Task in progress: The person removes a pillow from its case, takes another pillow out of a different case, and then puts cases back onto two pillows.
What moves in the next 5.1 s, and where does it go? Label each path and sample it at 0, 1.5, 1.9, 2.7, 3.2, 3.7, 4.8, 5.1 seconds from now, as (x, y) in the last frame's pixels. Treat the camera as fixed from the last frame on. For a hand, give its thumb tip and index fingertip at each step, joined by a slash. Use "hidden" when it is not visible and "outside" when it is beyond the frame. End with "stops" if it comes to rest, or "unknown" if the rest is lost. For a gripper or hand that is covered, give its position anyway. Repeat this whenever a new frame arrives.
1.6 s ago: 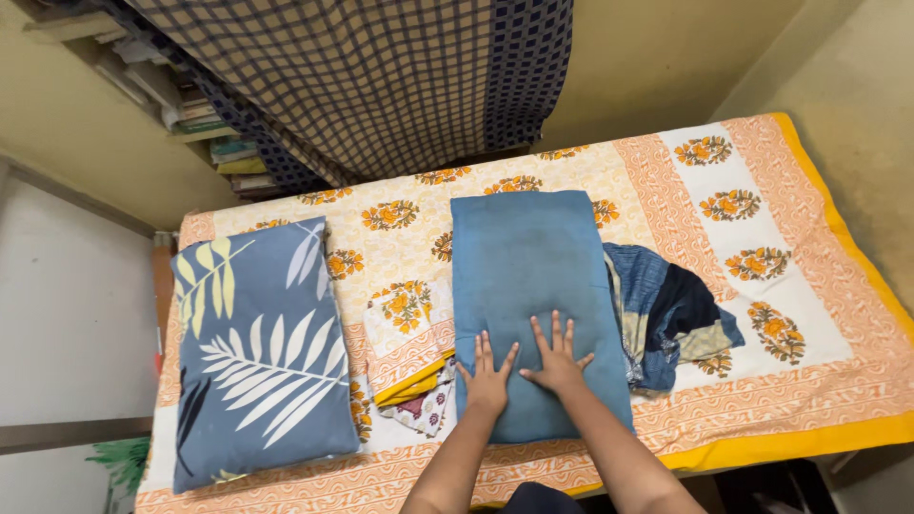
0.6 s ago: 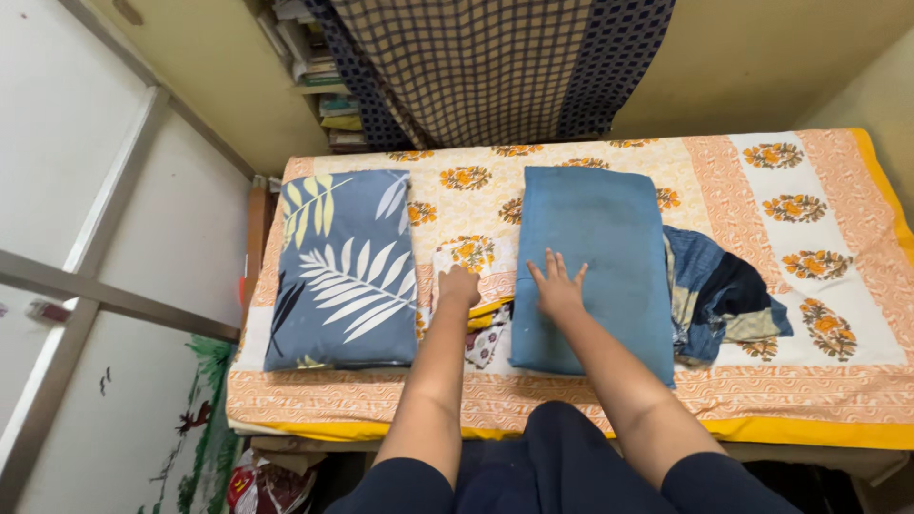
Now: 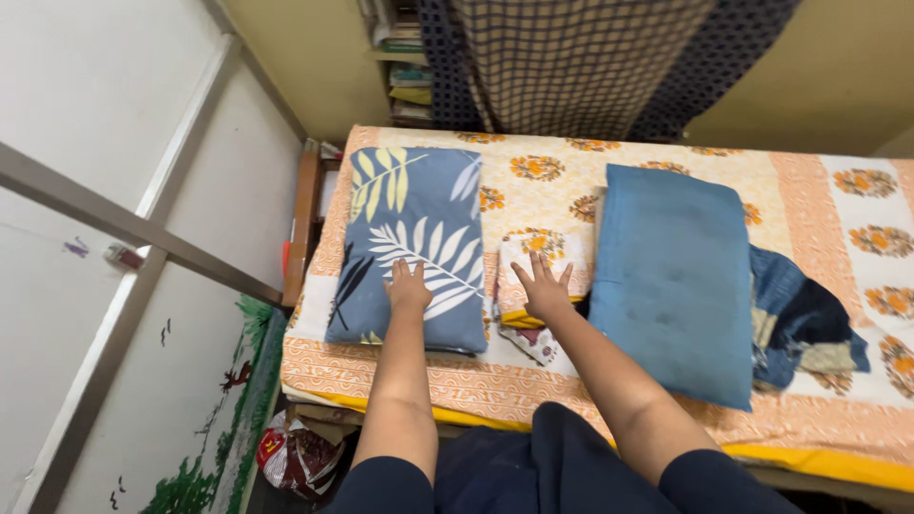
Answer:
blue leaf-print pillowcase: (411, 248) (417, 232) (457, 227) (565, 271) (576, 263) (648, 215) (647, 275) (669, 145)
left hand: (422, 292)/(419, 261) (380, 269)/(354, 271) (393, 251)/(395, 267) (513, 274)/(477, 258) (522, 239)/(512, 221) (560, 204)/(545, 163) (565, 292)/(567, 272) (539, 239)/(537, 220)
right hand: (529, 305)/(512, 265) (449, 260)/(456, 219) (507, 227)/(506, 186) (629, 289)/(626, 267) (635, 265)/(647, 225) (720, 241)/(750, 189) (696, 254)/(700, 248) (732, 204)/(733, 189)

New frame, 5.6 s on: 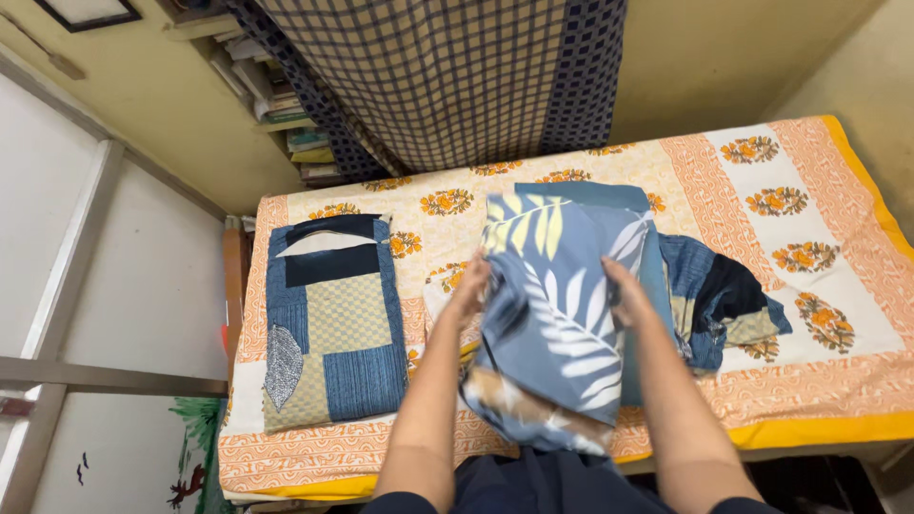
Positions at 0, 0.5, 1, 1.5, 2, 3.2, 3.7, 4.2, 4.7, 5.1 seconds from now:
blue leaf-print pillowcase: (557, 314) (551, 309) (568, 260) (558, 269) (507, 277) (462, 308) (438, 311) (487, 339) (501, 350) (495, 331)
tan pillow with white stars: (531, 407) (528, 415) (535, 305) (520, 300) (609, 318) (619, 283) (638, 281) (590, 281) (541, 281) (529, 235)
left hand: (489, 266)/(480, 253) (471, 384)/(467, 369) (471, 281)/(474, 242) (503, 273)/(507, 264) (461, 254)/(474, 247) (300, 306)/(302, 302) (254, 328)/(260, 322) (322, 276)/(324, 271) (524, 262)/(535, 233) (469, 231)/(471, 211)
right hand: (606, 274)/(606, 252) (586, 314)/(628, 298) (541, 268)/(548, 233) (526, 302)/(517, 268) (549, 270)/(542, 264) (670, 231)/(677, 220) (818, 228)/(804, 229) (720, 208)/(717, 219) (601, 198)/(595, 193) (594, 267)/(600, 259)

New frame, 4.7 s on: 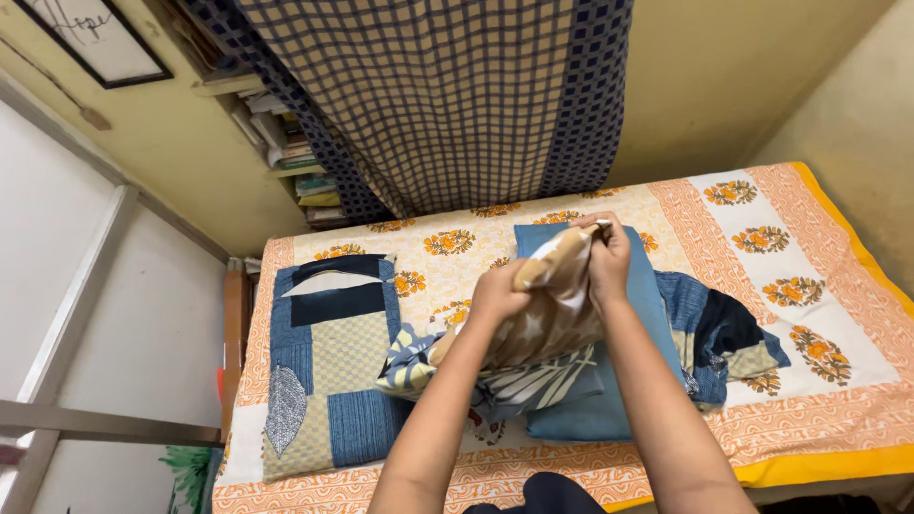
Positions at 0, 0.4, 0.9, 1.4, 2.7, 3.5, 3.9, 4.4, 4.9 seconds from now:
blue leaf-print pillowcase: (507, 381) (499, 366) (486, 355) (507, 393) (582, 385) (731, 295) (749, 290) (723, 319) (723, 319)
tan pillow with white stars: (543, 311) (529, 269) (484, 251) (418, 327) (332, 314) (418, 313) (429, 288) (500, 285) (609, 301)
left hand: (526, 293)/(535, 265) (472, 266)/(473, 247) (528, 251)/(517, 208) (528, 269)/(515, 263) (365, 237)/(347, 263) (519, 270)/(510, 270) (562, 255)/(549, 263) (647, 291)/(639, 304) (734, 424)/(725, 436)
right hand: (594, 230)/(588, 226) (593, 299)/(598, 292) (566, 275)/(551, 269) (540, 294)/(520, 303) (713, 320)/(693, 318) (912, 236)/(870, 205) outside (638, 308)/(636, 322) (665, 264)/(650, 261)

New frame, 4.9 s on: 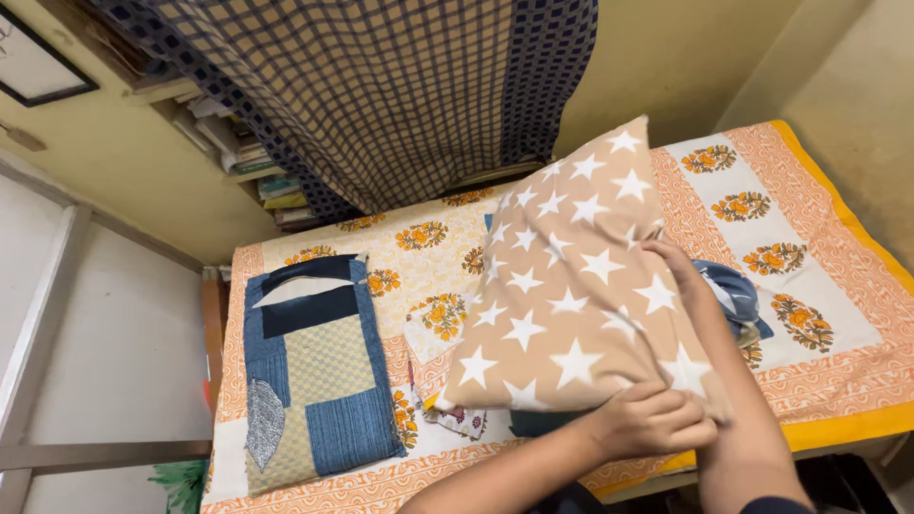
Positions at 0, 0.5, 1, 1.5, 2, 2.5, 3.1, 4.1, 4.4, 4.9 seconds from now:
blue and beige patchwork pillowcase: (317, 371) (317, 371) (317, 371) (317, 371) (317, 371) (317, 371) (317, 371) (346, 358) (365, 390) (397, 390)
white pillow: (301, 290) (301, 290) (301, 290) (301, 290) (301, 290) (301, 290) (301, 290) (306, 297) (326, 333) (307, 363)
left hand: (702, 419)/(693, 432) (511, 314)/(484, 290) (527, 340)/(504, 315) (562, 338)/(551, 308) (547, 346)/(545, 320) (402, 436)/(383, 410) (354, 469)/(334, 423) (380, 415)/(379, 390) (410, 466)/(413, 439) (263, 392)/(288, 391)
right hand: (637, 246)/(623, 243) (601, 308)/(627, 286) (625, 305)/(646, 283) (558, 323)/(560, 291) (553, 319)/(557, 291) (516, 372)/(510, 347) (457, 428)/(447, 393) (427, 336)/(414, 365) (408, 382)/(411, 368) (424, 355)/(401, 351)

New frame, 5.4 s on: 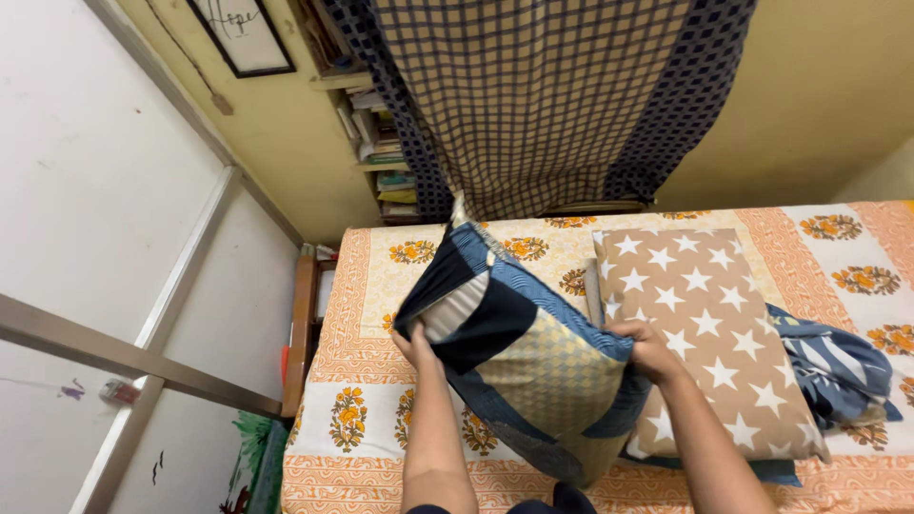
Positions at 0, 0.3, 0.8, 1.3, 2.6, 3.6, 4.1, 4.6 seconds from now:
blue and beige patchwork pillowcase: (521, 357) (535, 314) (537, 305) (542, 326) (557, 332) (571, 402) (579, 384) (589, 392)
white pillow: (454, 308) (491, 281) (505, 295) (529, 317) (530, 379) (625, 343) (612, 323) (624, 323)
left hand: (418, 317)/(398, 315) (403, 276)/(383, 251) (466, 247)/(477, 243) (501, 296)/(498, 306) (554, 287)/(574, 279) (540, 227)/(535, 242) (583, 293)/(602, 250) (612, 332)/(614, 286)
right hand: (607, 345)/(596, 335) (654, 359)/(640, 329) (560, 308)/(552, 281) (610, 258)/(601, 238) (610, 348)/(597, 339) (637, 269)/(648, 283) (635, 271)/(626, 268) (625, 278)/(622, 236)

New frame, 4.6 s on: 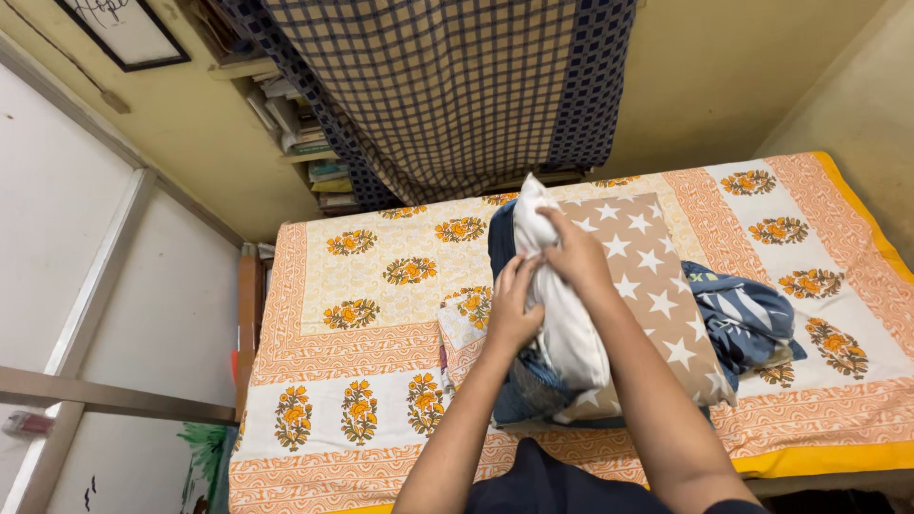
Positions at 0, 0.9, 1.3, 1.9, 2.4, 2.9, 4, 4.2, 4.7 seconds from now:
blue and beige patchwork pillowcase: (526, 364) (518, 322) (519, 315) (510, 318) (514, 327) (511, 334) (516, 335) (516, 331) (548, 365)
white pillow: (560, 293) (542, 243) (558, 223) (549, 216) (535, 252) (546, 274) (553, 253) (558, 248) (599, 234)
left hand: (537, 304)/(536, 258) (510, 254)/(503, 197) (549, 250)/(541, 206) (526, 302)/(523, 230) (494, 266)/(471, 217) (471, 272)/(465, 204) (426, 282)/(432, 252) (431, 280)/(412, 254) (432, 312)/(435, 298)
right hand: (547, 250)/(541, 209) (538, 272)/(558, 205) (574, 245)/(576, 198) (574, 225)/(568, 193) (577, 251)/(549, 217) (606, 277)/(574, 258) (571, 202)/(546, 183) (583, 193)/(558, 179) (674, 168)/(657, 152)

